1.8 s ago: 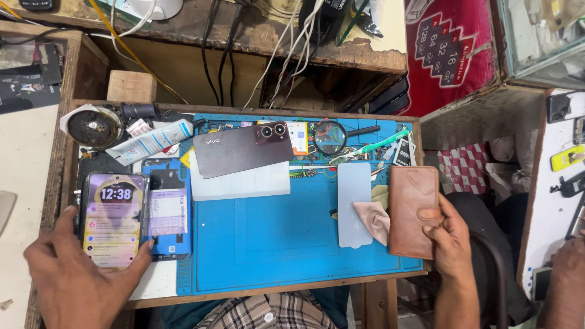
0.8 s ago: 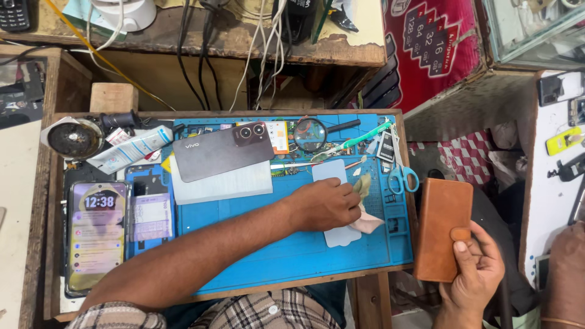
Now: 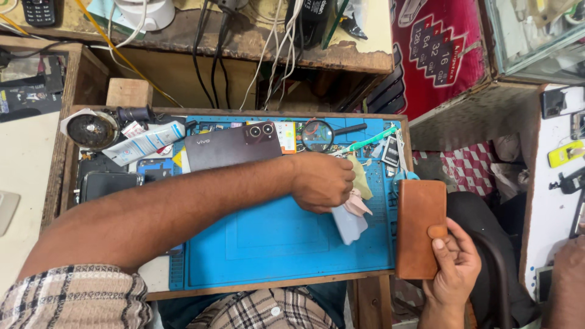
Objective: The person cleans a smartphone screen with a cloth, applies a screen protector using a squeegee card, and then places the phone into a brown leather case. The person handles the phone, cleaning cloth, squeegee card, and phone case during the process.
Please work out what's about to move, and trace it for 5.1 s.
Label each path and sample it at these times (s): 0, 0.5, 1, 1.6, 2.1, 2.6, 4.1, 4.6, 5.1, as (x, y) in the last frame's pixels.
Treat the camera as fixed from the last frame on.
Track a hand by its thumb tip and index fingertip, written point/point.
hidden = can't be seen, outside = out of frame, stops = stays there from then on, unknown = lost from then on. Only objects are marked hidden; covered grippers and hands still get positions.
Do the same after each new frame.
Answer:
brown leather phone case: (421, 228) (411, 212) (420, 215) (421, 221) (373, 200) (378, 214) (336, 235) stops
pale blue screen protector sheet: (347, 218) (360, 193) (374, 166) (351, 158) (350, 155) hidden hidden hidden (304, 186)
pink cleaning cloth: (356, 203) (365, 180) (374, 156) (370, 169) (339, 179) stops
purple Vivo back panel with white sheet: (233, 148) (233, 148) (233, 148) (233, 148) (233, 148) (233, 148) (233, 148) (242, 162) (238, 151)
left hand: (324, 204)/(331, 191) (348, 168)/(346, 157) (344, 203)/(356, 162) (350, 183)/(346, 181) (339, 157)/(343, 144) (362, 147)/(363, 139) (361, 155)/(372, 133) (217, 208)/(235, 140) (188, 165)/(219, 139)
right hand: (437, 240)/(447, 220) (428, 222)/(438, 204) (442, 225)/(449, 211) (442, 232)/(445, 213) (390, 209)/(400, 190) (384, 224)/(405, 207) (384, 159)/(388, 152) (271, 207)/(255, 148) (276, 175)/(262, 140)

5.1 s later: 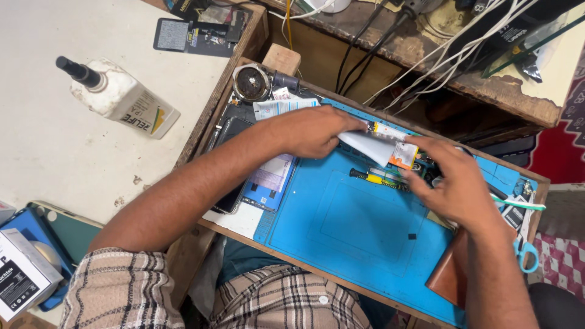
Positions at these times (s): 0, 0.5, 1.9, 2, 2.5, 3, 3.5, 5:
purple Vivo back panel with white sheet: (372, 143) (371, 101) (348, 94) (335, 88) (372, 129) (391, 156) (382, 150) (382, 150)
white and blue glue tube: (285, 108) (285, 108) (285, 108) (285, 108) (285, 108) (285, 108) (304, 109) (277, 113)
small red and white packet: (283, 94) (283, 94) (283, 94) (283, 94) (283, 94) (283, 94) hidden (251, 70)
left hand: (333, 136)/(366, 125) (324, 111)/(367, 90) (304, 105)/(343, 81) (297, 100)/(333, 73) (334, 129)/(364, 106) (359, 165)/(377, 134) (285, 111)/(286, 101) (236, 55)/(238, 49)
right hand: (407, 177)/(409, 140) (423, 207)/(425, 192) (333, 148)/(336, 125) (334, 144)/(341, 122) (365, 167)/(378, 144) (429, 211)/(444, 199) (425, 213)/(438, 199) (430, 209)/(444, 195)

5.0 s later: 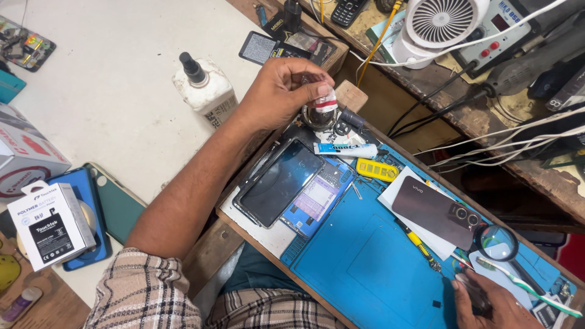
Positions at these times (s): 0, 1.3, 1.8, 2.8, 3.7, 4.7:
round dark metal tin: (319, 114) (323, 112) (371, 94) (319, 109) (341, 82) (313, 113)
left hand: (327, 88)/(330, 83) (310, 128)/(314, 89) (301, 101)/(296, 69) (300, 91)/(294, 67) (297, 88)/(291, 65) (301, 98)/(297, 71)
right hand: (455, 286)/(472, 276) (323, 129)/(328, 96) (361, 112)/(372, 86) (323, 128)/(325, 93) (338, 98)/(344, 74) (309, 132)/(315, 96)

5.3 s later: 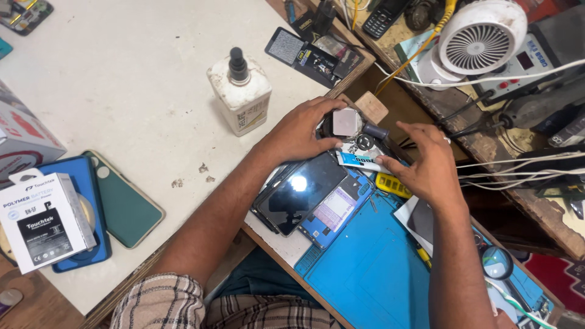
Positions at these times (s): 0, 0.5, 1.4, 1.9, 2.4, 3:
white and blue glue tube: (360, 161) (360, 161) (360, 161) (360, 161) (374, 174) (391, 154)
round dark metal tin: (331, 123) (338, 126) (351, 131) (357, 130) (344, 121) hidden
small grey squeegee card: (345, 122) (349, 137) hidden hidden hidden hidden
left hand: (337, 146)/(342, 105) (333, 143)/(345, 111) (338, 151)/(362, 108) (348, 152)/(371, 121) (369, 177)/(373, 163) (388, 166)/(393, 151)
right hand: (378, 163)/(399, 124) (425, 202)/(445, 169) (449, 271)/(470, 244) (445, 296)/(468, 272) (444, 296)/(469, 273) (452, 303)/(476, 281)

